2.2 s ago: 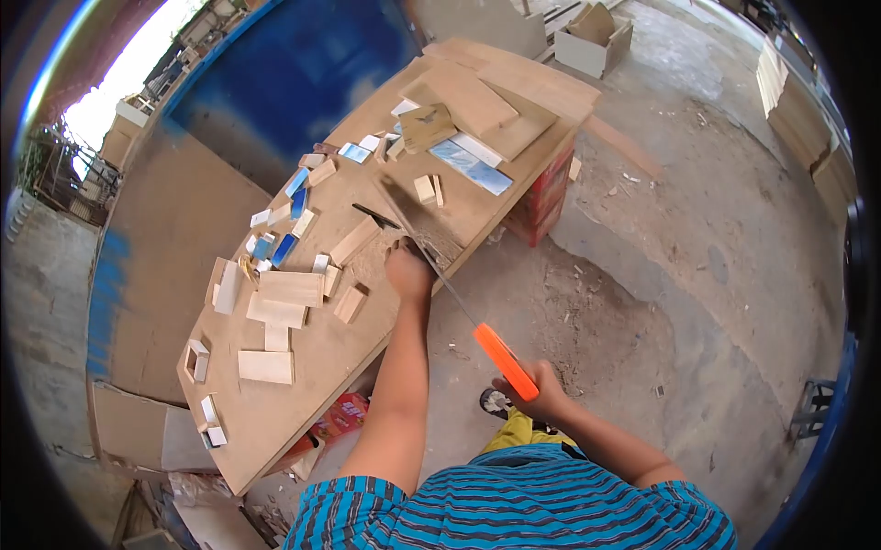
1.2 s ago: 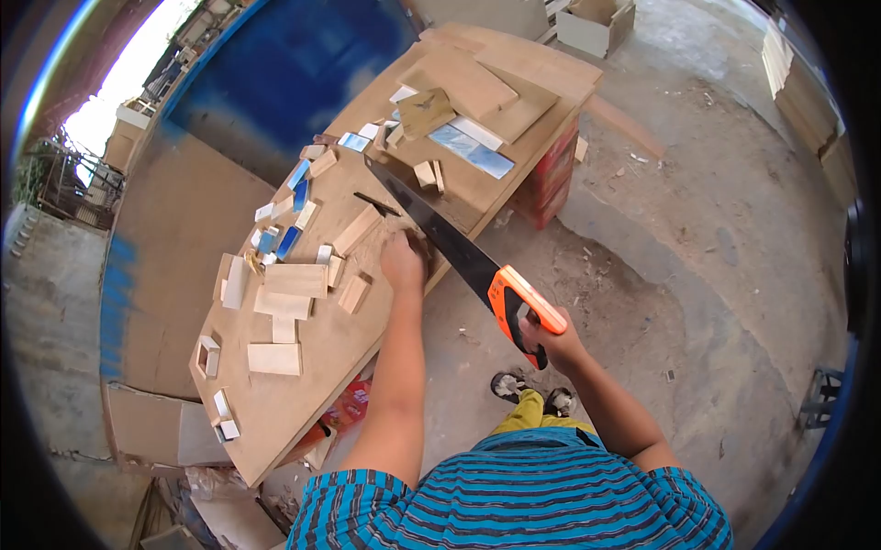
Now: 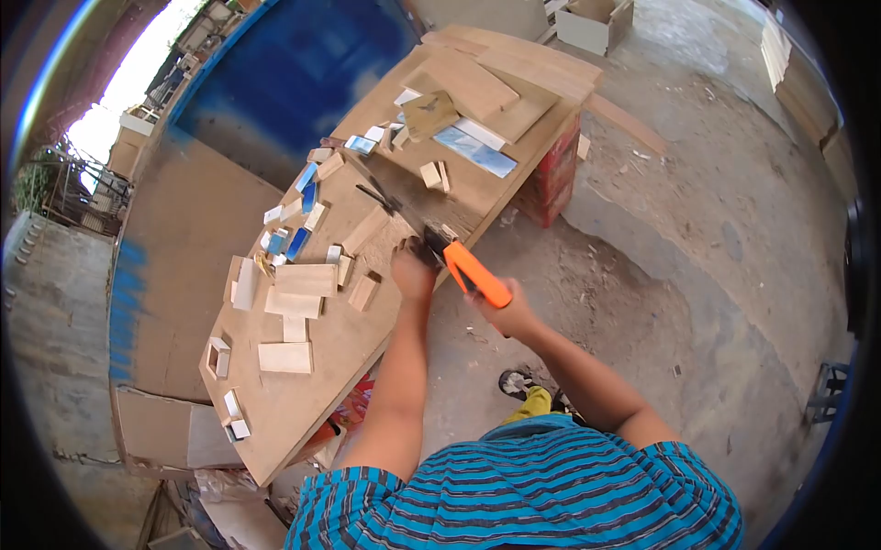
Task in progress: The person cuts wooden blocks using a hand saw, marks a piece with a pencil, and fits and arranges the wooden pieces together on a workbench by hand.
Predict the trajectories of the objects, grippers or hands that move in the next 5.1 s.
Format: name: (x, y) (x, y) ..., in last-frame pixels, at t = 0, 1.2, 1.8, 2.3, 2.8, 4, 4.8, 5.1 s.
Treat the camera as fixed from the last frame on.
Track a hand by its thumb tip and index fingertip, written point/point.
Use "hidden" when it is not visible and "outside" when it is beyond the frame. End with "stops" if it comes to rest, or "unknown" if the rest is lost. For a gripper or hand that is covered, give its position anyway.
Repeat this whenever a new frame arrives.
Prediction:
hand saw with orange handle: (431, 238) (477, 241) (426, 145) (401, 134) (387, 135) stops
small wooden block: hidden (421, 264) (393, 242) (398, 269) (355, 338) (323, 286) (346, 269) (344, 267)
small wooden block: (365, 291) (365, 291) (365, 291) (365, 291) (365, 291) (354, 271) (379, 268) (375, 268)
left hand: (424, 243)/(422, 248) (426, 275)/(411, 249) (374, 248)/(395, 231) (388, 280)/(391, 259) (362, 336)/(341, 329) (312, 302)/(293, 289) (357, 280)/(302, 240) (333, 279)/(324, 241)
right hand: (466, 295)/(478, 301) (540, 331)/(555, 329) (512, 177)/(502, 164) (466, 132)/(453, 133) (406, 200)/(387, 192) (353, 291)/(330, 264) (363, 254)/(327, 250) (368, 255)/(328, 237)

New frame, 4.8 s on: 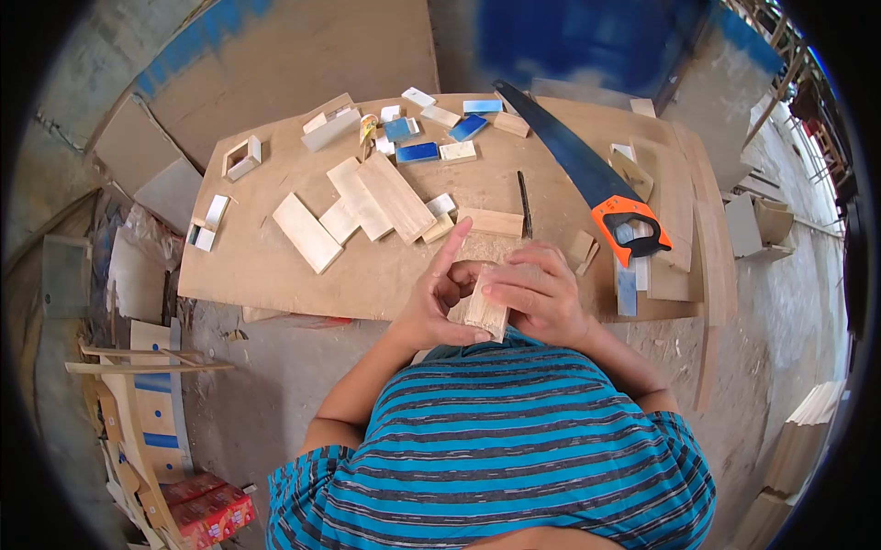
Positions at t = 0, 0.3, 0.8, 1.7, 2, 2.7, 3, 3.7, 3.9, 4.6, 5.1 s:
small wooden block: (482, 308) (475, 291) (474, 274) (454, 275) (422, 267) (370, 268) (382, 248) (344, 281) (323, 295) (355, 312) (373, 290)
small wooden block: (493, 311) (486, 297) (472, 285) (457, 271) (423, 262) (376, 266) (388, 251) (351, 283) (332, 296) (360, 304) (412, 213)
thin wooden offcut: (552, 313) (552, 313) (552, 313) (552, 313) (552, 313) (552, 313) (550, 293) (555, 236) (555, 236) (555, 236) hidden
left hand: (486, 339)/(463, 219) (463, 307)/(471, 228) (442, 266)/(480, 251) (454, 281)/(451, 263) (418, 272)/(414, 257) (356, 270)/(371, 265) (365, 252)/(379, 244) (336, 290)/(342, 279) (315, 301)/(319, 291) (360, 322)/(357, 303) (366, 298)/(369, 283)
right hand: (502, 300)/(490, 283) (503, 300)/(495, 256) (487, 300)/(485, 257) (512, 271)/(515, 252) (499, 252)/(500, 241) (571, 264)/(568, 240) (548, 302)/(545, 286) (408, 215)/(413, 174) (377, 242)/(359, 198) (372, 321)/(353, 297) (419, 213)/(408, 204)

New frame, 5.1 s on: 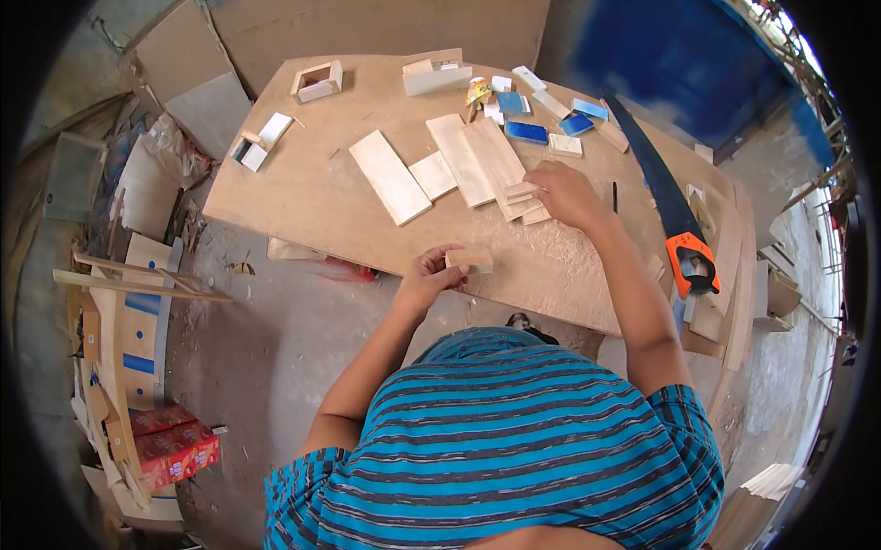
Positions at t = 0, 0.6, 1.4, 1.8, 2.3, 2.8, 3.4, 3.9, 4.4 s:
small wooden block: (469, 258) (449, 216) (464, 162) (501, 142) (495, 150) stops
left hand: (463, 266)/(463, 250) (431, 218)/(441, 219) (465, 168)/(452, 161) (491, 143)/(485, 148) (481, 160)/(476, 148) (478, 166)/(474, 149) stops
right hand: (537, 194)/(527, 181) (534, 189)/(518, 172) (570, 166)/(559, 137) (530, 155)/(520, 131) (515, 156)/(510, 140) stops

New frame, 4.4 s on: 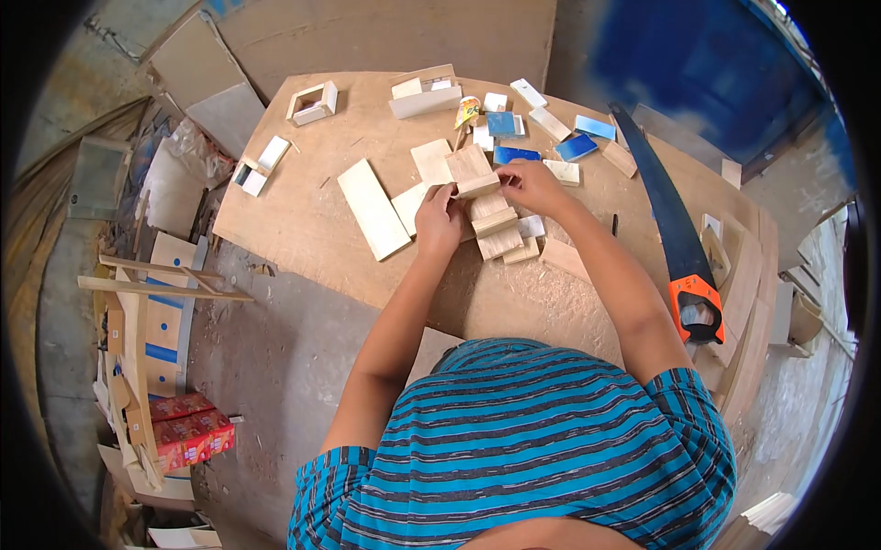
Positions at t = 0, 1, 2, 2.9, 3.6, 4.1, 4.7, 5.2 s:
small wooden block: (478, 186) (480, 190) (478, 187) (472, 171) (471, 170) (440, 169) (358, 178) (359, 179)
small wooden block: (494, 221) (496, 231) (495, 222) (490, 212) (491, 212) (462, 209) (371, 215) (374, 215)
tan wooden board: (485, 202) (485, 202) (485, 202) (485, 202) (485, 200) (457, 197) (370, 206) (373, 206)
pale wooden board: (435, 165) (435, 165) (435, 165) (435, 165) (435, 165) (435, 165) (435, 165) (437, 189)
left hand: (457, 204)/(456, 188) (461, 207)/(458, 194) (460, 207)/(456, 190) (451, 190)/(449, 175) (375, 218)/(366, 200) (359, 238)/(343, 224) (377, 238)/(337, 217) (378, 241)/(340, 215)
right hand: (501, 193)/(495, 178) (518, 236)/(504, 218) (517, 228)/(503, 212) (512, 217)/(499, 202) (507, 198)/(502, 175) (473, 193)/(470, 179) (386, 198)/(389, 186) (448, 212)/(456, 163)

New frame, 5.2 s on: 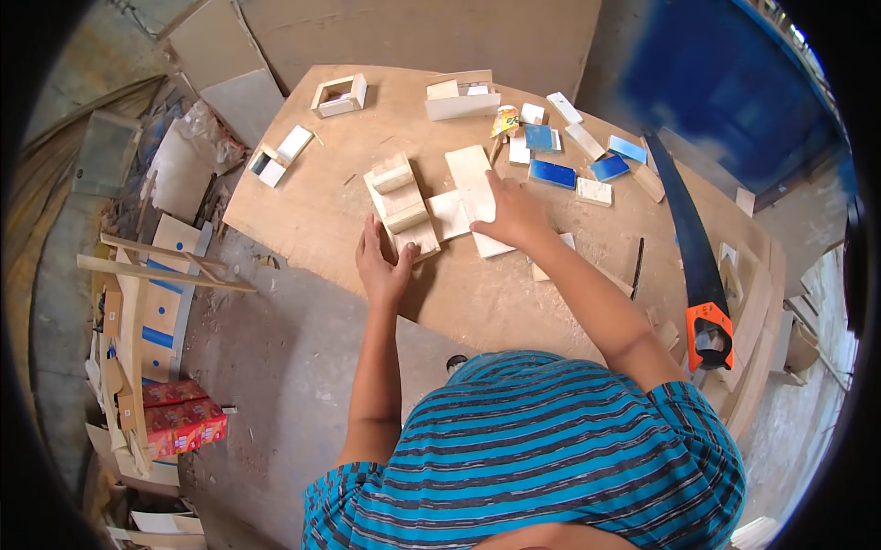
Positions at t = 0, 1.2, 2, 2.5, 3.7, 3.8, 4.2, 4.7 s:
hand saw with orange handle: (698, 261) (698, 261) (698, 261) (698, 261) (741, 307) (746, 318) (757, 338) (762, 338)
pale wooden board: (478, 199) (444, 199) stops
left hand: (407, 247)/(368, 216) (402, 242)/(371, 219) (395, 258)/(359, 231) (502, 307)/(500, 270) (592, 276)/(601, 246) (591, 279)/(601, 250) (584, 284)/(598, 255) (584, 283)/(600, 254)
right hand: (483, 223)/(494, 173) (686, 289)/(687, 292) (628, 316)/(651, 291) (680, 298)/(698, 282) (705, 368)/(715, 369) (708, 374)/(718, 376) (721, 378)/(729, 379) (712, 370)/(719, 373)

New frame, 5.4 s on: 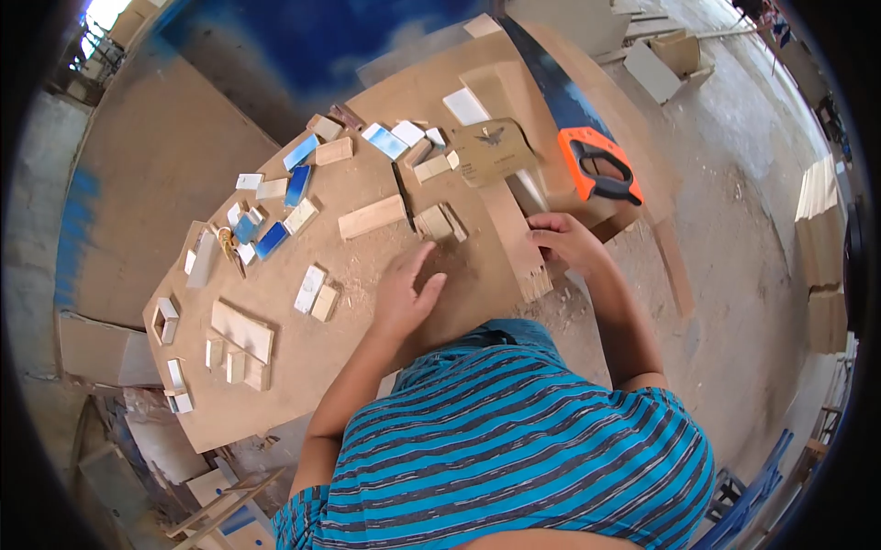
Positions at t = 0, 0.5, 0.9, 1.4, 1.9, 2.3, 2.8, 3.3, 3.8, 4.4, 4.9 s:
long wooden strip with one blue face: (515, 236) (448, 276) (425, 280) (395, 301) (401, 319) (400, 316) (396, 323) (381, 328) (370, 329) (354, 341) (352, 339)
brown sandpaper sheet: (491, 151) (478, 197) (461, 171) stops
left hand: (442, 279)/(431, 249) (440, 341)/(434, 339) (394, 373)/(388, 369) (338, 366)/(336, 354) (349, 382)/(324, 358) (371, 368)/(345, 340) (392, 351)/(373, 325) (378, 355)/(355, 332) (369, 357)/(345, 336) (358, 363)/(328, 343) (381, 321)/(356, 302)
right hand: (528, 237)/(521, 237) (473, 251)/(469, 249) (468, 186)/(458, 191) (448, 267)/(440, 236) (480, 303)/(462, 268) (472, 303)/(454, 275) (467, 299)/(452, 277) (459, 219)/(449, 202) (389, 232)/(385, 226) (423, 201)/(425, 194) (445, 159)/(442, 157)

